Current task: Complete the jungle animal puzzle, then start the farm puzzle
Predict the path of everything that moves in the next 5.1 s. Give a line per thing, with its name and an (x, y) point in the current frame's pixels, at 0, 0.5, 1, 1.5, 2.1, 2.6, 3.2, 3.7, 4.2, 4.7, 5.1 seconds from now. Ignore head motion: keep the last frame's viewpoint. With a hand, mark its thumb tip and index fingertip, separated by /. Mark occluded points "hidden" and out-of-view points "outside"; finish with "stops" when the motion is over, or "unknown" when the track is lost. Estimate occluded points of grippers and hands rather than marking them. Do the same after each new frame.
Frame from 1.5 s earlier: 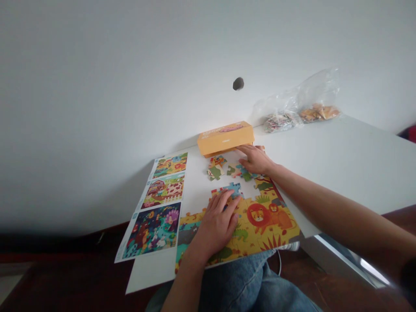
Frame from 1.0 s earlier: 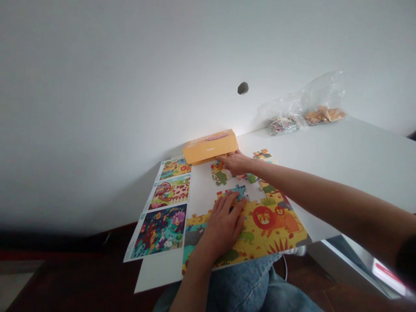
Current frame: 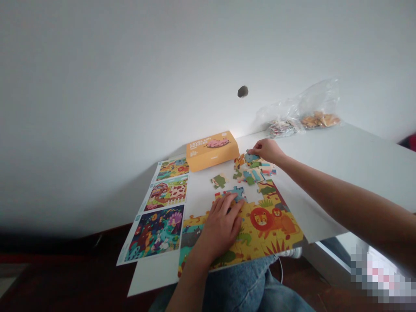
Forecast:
partly assembled jungle puzzle: (242, 228) (242, 228) (242, 228) (242, 228) (242, 228) (242, 228) (246, 223) (263, 217) stops
blue elephant legs puzzle piece: (253, 159) (257, 167) (250, 189) (252, 191) (252, 193) (269, 184) stops
cream, teal and red puzzle piece: (268, 171) (268, 171) (268, 171) (268, 171) (268, 171) (268, 171) (272, 161) (272, 159) (247, 188) (230, 196) (227, 198)
left hand: (239, 217)/(244, 202) (238, 218)/(245, 202) (238, 217)/(245, 201) (239, 217)/(245, 202) (240, 219)/(248, 200) (241, 219)/(248, 200) (242, 237)/(247, 208) (261, 228)/(263, 203) (225, 199)/(221, 186) (218, 202)/(217, 193) (220, 207)/(221, 196)
right hand: (248, 151)/(255, 153) (257, 169)/(262, 166) (245, 185)/(240, 182) (250, 191)/(243, 187) (249, 192)/(241, 185) (250, 193)/(243, 174) (267, 164)/(266, 152) (268, 154)/(269, 155) (238, 192)/(234, 191) (250, 170)/(245, 171) (261, 158)/(256, 159)

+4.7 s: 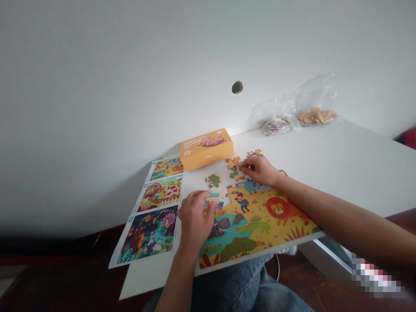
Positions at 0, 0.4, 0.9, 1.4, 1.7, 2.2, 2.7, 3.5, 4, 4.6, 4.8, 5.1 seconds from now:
cream, teal and red puzzle piece: (217, 200) (216, 201) (202, 192) (200, 191) (200, 191) (200, 191) (200, 190) (201, 188) stops
blue elephant head puzzle piece: hidden hidden hidden (252, 159) (256, 158) (254, 165) (253, 163) (242, 158) (241, 158) stops
green foliage corner puzzle piece: hidden hidden hidden hidden hidden hidden hidden (257, 158) (259, 158) (266, 159) stops
left hand: (212, 202)/(211, 193) (215, 207)/(215, 196) (203, 199)/(203, 193) (200, 199)/(201, 193) (201, 199)/(202, 192) (201, 200)/(203, 192) (203, 199)/(203, 191) (211, 203)/(209, 191) (216, 206)/(209, 190) (219, 208)/(210, 190) stops
right hand: (244, 169)/(239, 170) (255, 157)/(251, 157) (250, 169)/(247, 156) (255, 159)/(255, 148) (256, 153)/(260, 148) (253, 153)/(253, 148) (254, 153)/(253, 149) (255, 161)/(254, 148) (255, 165)/(255, 149) (247, 167)/(240, 157) (239, 177)/(233, 167) (241, 173)/(234, 164)

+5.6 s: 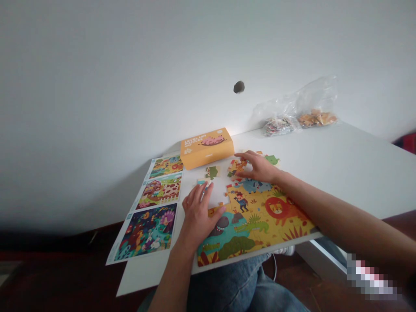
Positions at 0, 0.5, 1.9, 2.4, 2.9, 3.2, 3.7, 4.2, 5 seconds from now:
orange animal puzzle piece: (239, 166) (222, 197) stops
blue elephant head puzzle piece: (245, 156) (248, 157) (248, 157) (248, 157) (248, 157) (247, 157) (244, 160) (237, 165) (237, 165)
left hand: (222, 206)/(214, 185) (215, 199)/(217, 196) (227, 213)/(231, 199) (229, 215)/(231, 200) (216, 210)/(219, 204) (212, 208)/(215, 210) (202, 202)/(203, 190) stops
right hand: (237, 177)/(234, 158) (236, 195)/(226, 193) (238, 192)/(231, 191) (238, 193)/(231, 190) (238, 186)/(232, 186) (247, 162)/(247, 152) (248, 163)/(247, 158) (258, 156)/(259, 143) (252, 157)/(254, 157)

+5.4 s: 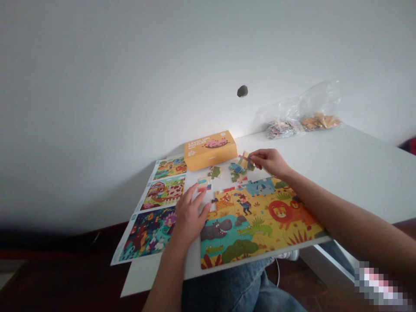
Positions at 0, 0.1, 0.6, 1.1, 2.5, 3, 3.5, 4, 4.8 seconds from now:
cream, teal and red puzzle piece: (204, 184) (204, 184) (204, 184) (204, 184) (204, 184) (204, 184) (197, 184) stops
yellow and orange puzzle piece: (245, 162) (236, 174) (225, 197) (212, 199) (211, 201) (210, 199) (213, 202) (209, 207) (209, 207)
left hand: (208, 202)/(208, 190) (211, 201)/(211, 189) (219, 201)/(218, 191) (204, 202)/(207, 191) (209, 208)/(213, 209) (218, 213)/(219, 193) (215, 209)/(209, 189) (237, 222)/(227, 193) (229, 214)/(216, 192)
right hand: (250, 159)/(249, 160) (242, 174)/(240, 173) (235, 196)/(233, 199) (236, 192)/(234, 194) (237, 194)/(233, 193) (237, 194)/(232, 193) (238, 194)/(233, 193) (239, 195)/(234, 193) (244, 172)/(245, 160)

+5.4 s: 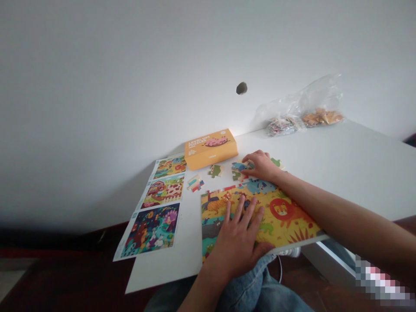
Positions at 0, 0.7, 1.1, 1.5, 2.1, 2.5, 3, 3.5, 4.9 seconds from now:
partly assembled jungle puzzle: (259, 216) (258, 219) (254, 222) (253, 222) (253, 222) (253, 222) (253, 222) (253, 222) (246, 227)
blue elephant head puzzle piece: (240, 167) (242, 172) (240, 182) (242, 182) (244, 181) (244, 182) (246, 183) (241, 184) (241, 184)
green and blue puzzle piece: (237, 176) (244, 159) stops
left hand: (272, 249)/(265, 210) (268, 249)/(263, 212) (260, 235)/(259, 216) (254, 227)/(257, 203) (254, 225)/(257, 200) (251, 217)/(256, 196) (252, 215)/(255, 196) (250, 216)/(255, 195) (249, 218)/(249, 197)
right hand: (242, 171)/(243, 163) (248, 176)/(243, 164) (250, 183)/(241, 177) (253, 182)/(244, 182) (253, 183)/(247, 184) (252, 182)/(247, 183) (247, 184)/(238, 172) (250, 160)/(251, 148) (249, 167)/(246, 153)

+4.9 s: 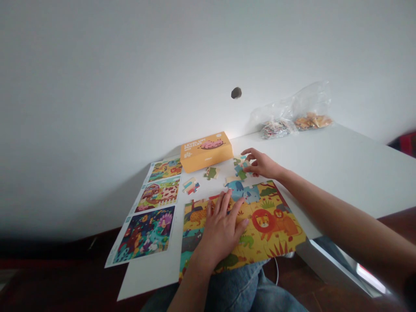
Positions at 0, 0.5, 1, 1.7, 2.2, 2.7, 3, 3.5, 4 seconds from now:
green and blue puzzle piece: (241, 163) (239, 162) (239, 162) (240, 161) (242, 162) (249, 163) (253, 178) stops
right hand: (244, 169)/(241, 156) (242, 179)/(237, 173) (243, 182)/(238, 172) (239, 172)/(241, 151) (241, 167)/(240, 154) (250, 161)/(249, 158) (255, 171)/(254, 168) (260, 171)/(256, 168) (261, 174)/(256, 170)

